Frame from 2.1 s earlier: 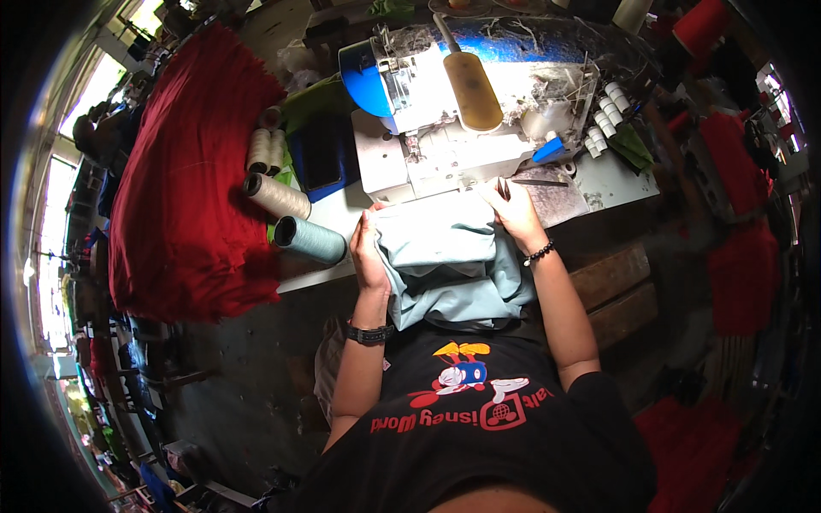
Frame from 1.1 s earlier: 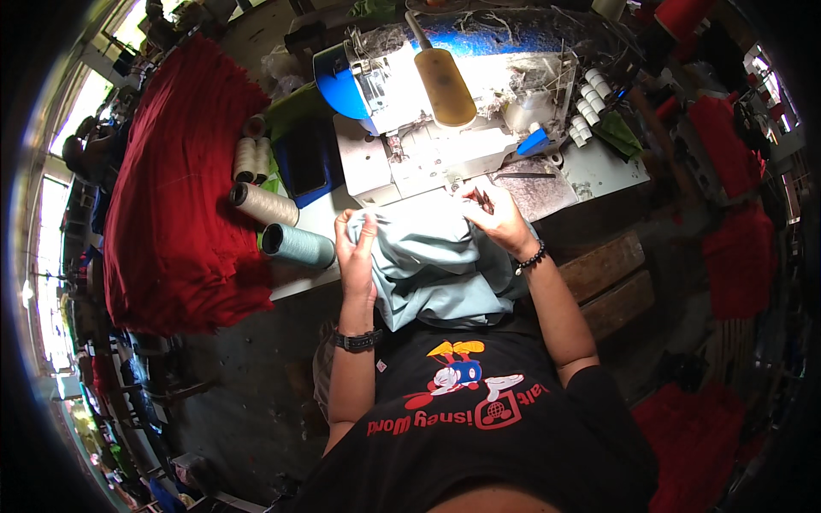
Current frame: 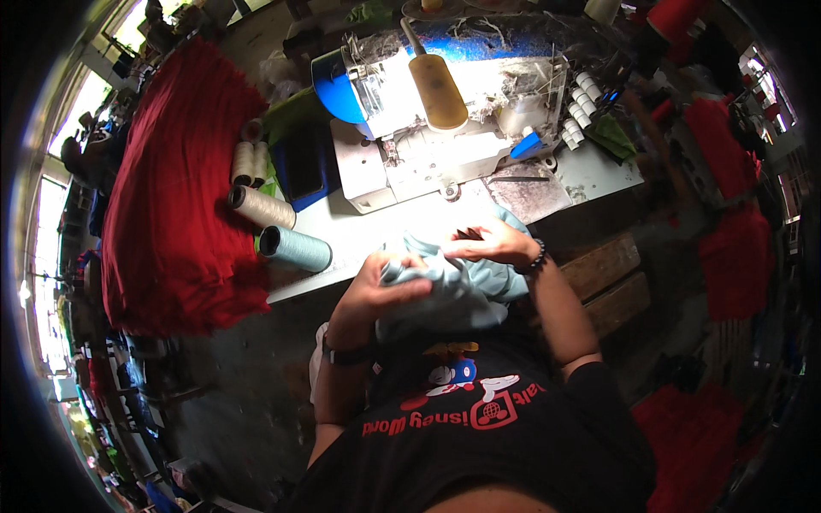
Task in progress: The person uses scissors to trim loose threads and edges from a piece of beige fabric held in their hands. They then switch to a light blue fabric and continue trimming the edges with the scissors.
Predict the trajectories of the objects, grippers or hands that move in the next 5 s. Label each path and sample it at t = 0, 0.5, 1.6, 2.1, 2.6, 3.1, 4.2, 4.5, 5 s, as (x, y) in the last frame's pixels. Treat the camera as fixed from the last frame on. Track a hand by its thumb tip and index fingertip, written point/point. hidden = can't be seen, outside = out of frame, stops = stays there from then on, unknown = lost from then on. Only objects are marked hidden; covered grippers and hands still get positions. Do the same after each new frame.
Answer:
light blue fabric garment: (452, 282) (452, 248) (444, 249) (444, 252) (459, 321) (422, 287) (439, 270) (433, 284) (433, 293)
small dark thread scissors: (470, 235) (533, 186) (505, 182) (503, 187) (525, 251) hidden (530, 191) (458, 218) (457, 222)
left hand: (418, 281)/(419, 278) (338, 205)/(341, 191) (356, 210)/(353, 198) (368, 220)/(342, 195) (404, 279)/(415, 281) (286, 185)/(318, 178) (349, 183)/(345, 157) (380, 170)/(383, 142) (434, 167)/(422, 170)
right hand: (446, 253)/(447, 252) (508, 185)/(516, 199) (483, 183)/(490, 196) (480, 194)/(490, 208) (479, 281)/(482, 273) (559, 168)/(556, 175) (508, 185)/(507, 178) (442, 225)/(436, 219) (442, 231)/(434, 225)

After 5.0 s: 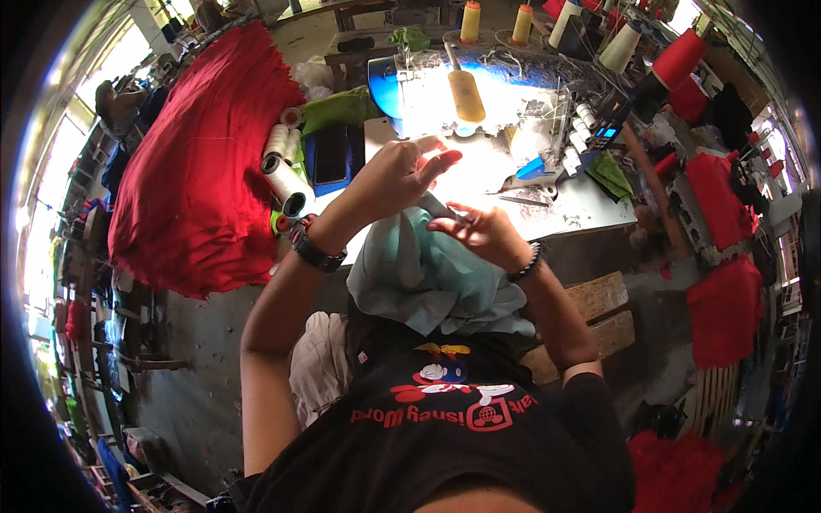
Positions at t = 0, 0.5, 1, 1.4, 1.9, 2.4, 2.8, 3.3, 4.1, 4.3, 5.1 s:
light blue fabric garment: (434, 273) (475, 260) (514, 247) (437, 267) (453, 266) (448, 262) (454, 263) (434, 256) (426, 266) (424, 267) (436, 261)
small dark thread scissors: (463, 217) (605, 204) (633, 171) (610, 240) (543, 207) (536, 205) (503, 215) (489, 210) (443, 231) (448, 230) (472, 225)
left hand: (453, 159)/(441, 165) (399, 203)/(391, 195) (459, 216)/(462, 198) (317, 176)/(336, 176) (379, 209)/(389, 217) (388, 206)/(384, 201) (438, 224)/(429, 200) (382, 209)/(378, 208) (403, 221)/(413, 201) (404, 223)/(413, 203) (416, 233)/(418, 201)
right hand: (449, 221)/(443, 217) (581, 200)/(602, 221) (591, 160)/(605, 189) (582, 255)/(596, 255) (527, 211)/(528, 213) (517, 201)/(523, 215) (480, 216)/(482, 221) (465, 213)/(473, 215) (430, 234)/(431, 215) (443, 225)/(441, 210) (456, 223)/(456, 217)

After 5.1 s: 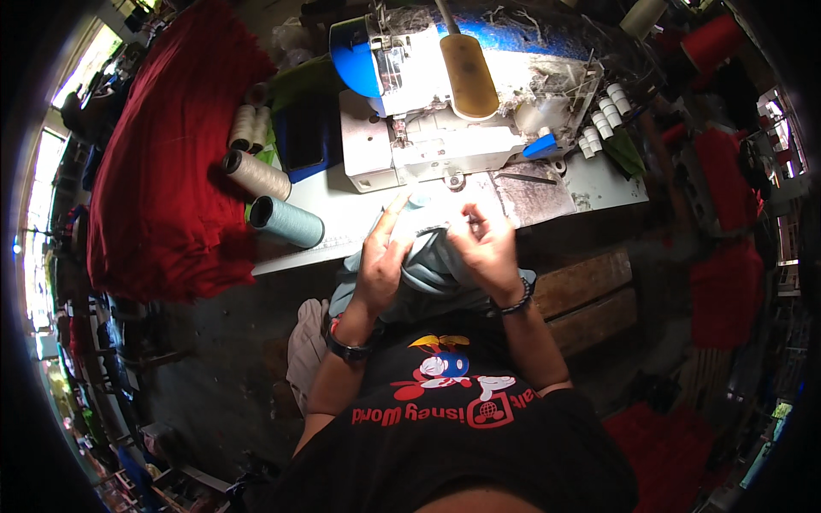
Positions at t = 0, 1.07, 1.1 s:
right hand: (453, 222)/(453, 213) (496, 225)/(470, 233) (474, 235)/(450, 248)

